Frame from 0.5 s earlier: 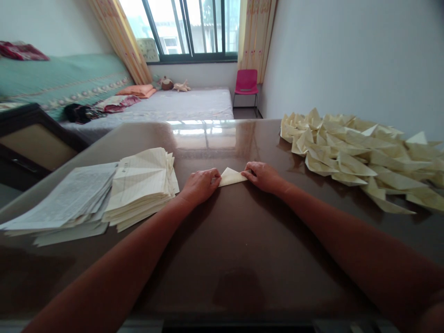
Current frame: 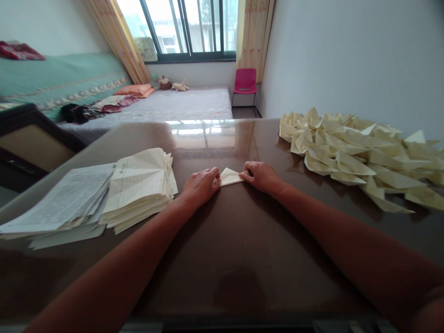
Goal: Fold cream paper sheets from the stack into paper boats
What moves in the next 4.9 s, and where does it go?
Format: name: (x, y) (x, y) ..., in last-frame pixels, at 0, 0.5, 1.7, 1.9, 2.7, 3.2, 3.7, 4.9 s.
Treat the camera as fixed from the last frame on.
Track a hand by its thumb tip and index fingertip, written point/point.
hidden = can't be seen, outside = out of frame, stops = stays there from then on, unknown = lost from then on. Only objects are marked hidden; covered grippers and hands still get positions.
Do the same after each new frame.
left hand: (220, 181)/(218, 178) (226, 188)/(236, 182) (222, 191)/(225, 184) (220, 190)/(223, 184) (207, 182)/(210, 182) (219, 190)/(225, 185) (217, 188)/(223, 184) (227, 186)/(226, 182)
right hand: (241, 174)/(246, 175) (241, 174)/(246, 175) (249, 188)/(244, 179) (249, 184)/(244, 178) (244, 180)/(244, 181) (242, 181)/(240, 182) (241, 182)/(239, 181) (242, 173)/(247, 178)

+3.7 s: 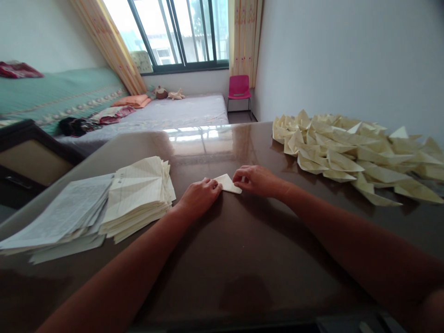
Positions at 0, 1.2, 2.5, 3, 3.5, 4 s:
folded cream paper sheet: (226, 184) (227, 181) (221, 186) (219, 183) (225, 171) (224, 170)
left hand: (214, 192)/(219, 188) (223, 189)/(223, 186) (221, 186)/(222, 183) (223, 185)/(223, 180) (212, 176)/(212, 176) (210, 172)/(208, 173)
right hand: (237, 185)/(235, 184) (238, 176)/(242, 181) (234, 185)/(229, 186) (229, 186)/(229, 189) (239, 175)/(240, 180) (237, 174)/(239, 179)

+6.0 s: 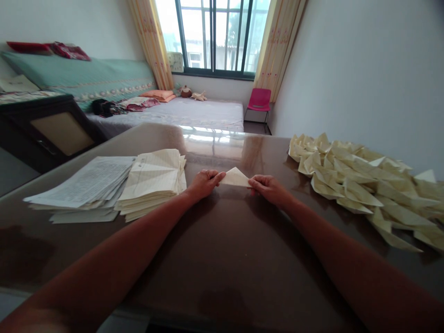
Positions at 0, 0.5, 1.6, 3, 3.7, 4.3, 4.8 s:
folded cream paper sheet: (235, 178) (236, 177) (239, 190) (240, 197) stops
left hand: (225, 174)/(216, 186) (231, 178)/(231, 168) (239, 191)/(240, 172) (231, 199)/(234, 206) (237, 199)/(237, 197) (236, 204)/(236, 205) (230, 198)/(231, 200)
right hand: (249, 181)/(252, 192) (248, 181)/(253, 195) (240, 193)/(231, 177) (255, 198)/(244, 200) (245, 202)/(242, 204) (248, 211)/(241, 202) (248, 197)/(244, 198)

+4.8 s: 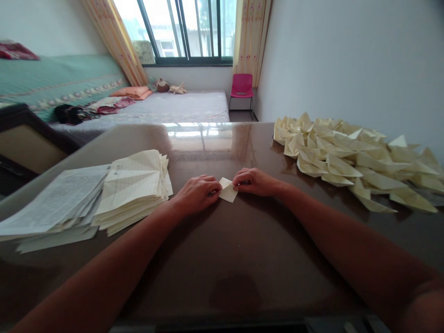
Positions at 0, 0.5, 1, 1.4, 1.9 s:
left hand: (218, 193)/(220, 195) (220, 187)/(219, 190) (218, 185)/(218, 183) (220, 185)/(220, 184) (221, 193)/(227, 191)
right hand: (236, 189)/(233, 190) (233, 189)/(235, 189) (230, 182)/(232, 183) (229, 183)/(232, 182) (232, 184)/(237, 182)

